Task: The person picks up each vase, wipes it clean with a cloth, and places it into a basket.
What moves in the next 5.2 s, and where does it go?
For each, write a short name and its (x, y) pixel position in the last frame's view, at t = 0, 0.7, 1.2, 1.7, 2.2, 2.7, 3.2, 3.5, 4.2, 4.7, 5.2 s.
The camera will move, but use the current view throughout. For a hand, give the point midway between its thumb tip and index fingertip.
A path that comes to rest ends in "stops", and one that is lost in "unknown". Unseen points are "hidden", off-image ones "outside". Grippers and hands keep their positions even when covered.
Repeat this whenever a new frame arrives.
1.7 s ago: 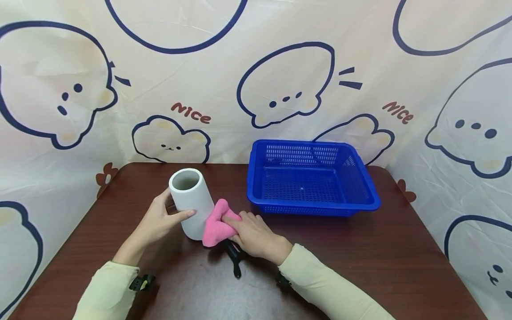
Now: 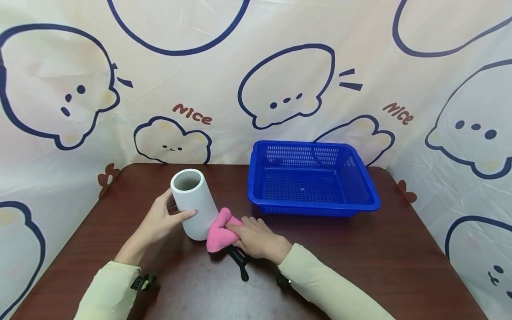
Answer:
pink cleaning cloth with black handle: (224, 232) (228, 226) (224, 216) (219, 200) (215, 194) (212, 194) (213, 198) (213, 199) (214, 203) (215, 207) (216, 212)
right hand: (223, 236) (228, 229) (224, 218) (221, 204) (216, 197) (212, 198) (213, 202) (213, 203) (214, 208) (215, 211) (216, 217)

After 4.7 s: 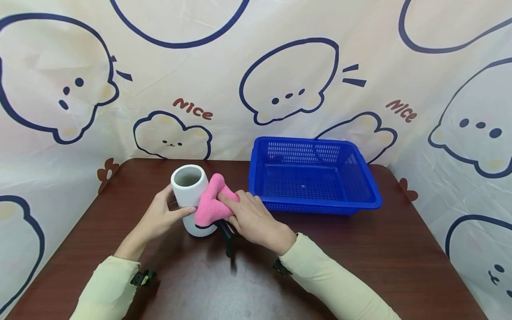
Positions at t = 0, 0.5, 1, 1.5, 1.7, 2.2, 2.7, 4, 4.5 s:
pink cleaning cloth with black handle: (215, 204) (216, 208) (218, 212) (220, 217) (220, 219) (222, 223) (224, 231) stops
right hand: (216, 208) (216, 214) (218, 217) (219, 220) (218, 221) (221, 224) (224, 234) stops

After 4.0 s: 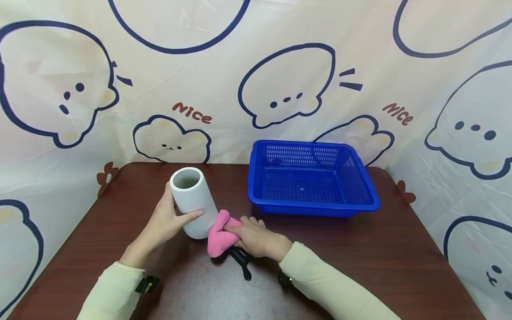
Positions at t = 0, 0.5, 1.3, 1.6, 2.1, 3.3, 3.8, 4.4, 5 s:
pink cleaning cloth with black handle: (224, 236) (224, 236) (224, 236) (224, 234) (224, 227) (218, 210) (214, 203) (208, 200) (207, 201)
right hand: (223, 238) (222, 238) (222, 237) (223, 237) (223, 229) (218, 213) (214, 207) (207, 203) (207, 205)

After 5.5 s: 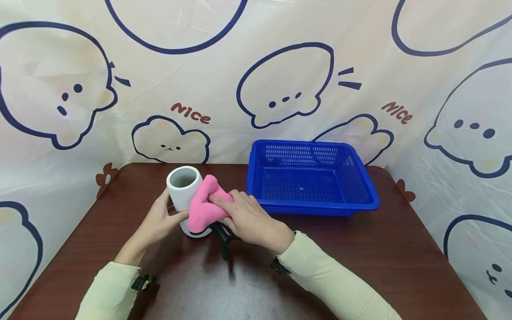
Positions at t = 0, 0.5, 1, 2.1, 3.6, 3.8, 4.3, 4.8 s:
pink cleaning cloth with black handle: (209, 206) (210, 209) (210, 210) (212, 217) (216, 229) (218, 232) stops
right hand: (207, 209) (208, 212) (209, 213) (211, 219) (216, 230) (218, 233) stops

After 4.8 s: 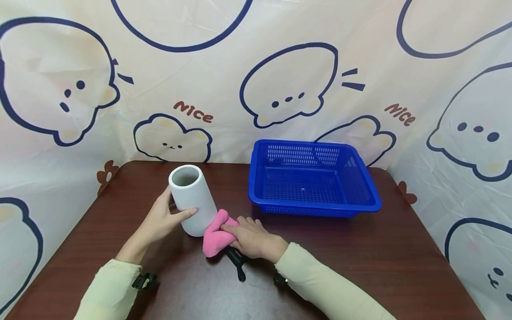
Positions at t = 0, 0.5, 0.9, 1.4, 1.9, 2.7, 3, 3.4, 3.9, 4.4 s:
pink cleaning cloth with black handle: (220, 235) (220, 235) (222, 235) (223, 226) (221, 217) (213, 199) (211, 194) (210, 193) (210, 194) (211, 199)
right hand: (219, 237) (219, 237) (221, 237) (223, 230) (220, 220) (214, 201) (212, 197) (210, 196) (209, 198) (210, 202)

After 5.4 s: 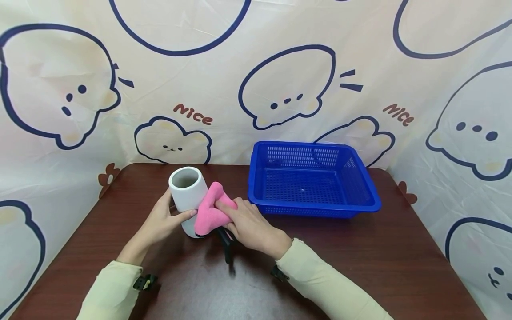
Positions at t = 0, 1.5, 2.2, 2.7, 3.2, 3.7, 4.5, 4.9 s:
pink cleaning cloth with black handle: (214, 212) (217, 220) (220, 227) (221, 231) (223, 231) (225, 233) (230, 234) (232, 235)
right hand: (213, 214) (215, 223) (218, 230) (220, 235) (222, 234) (224, 234) (230, 236) (233, 236)

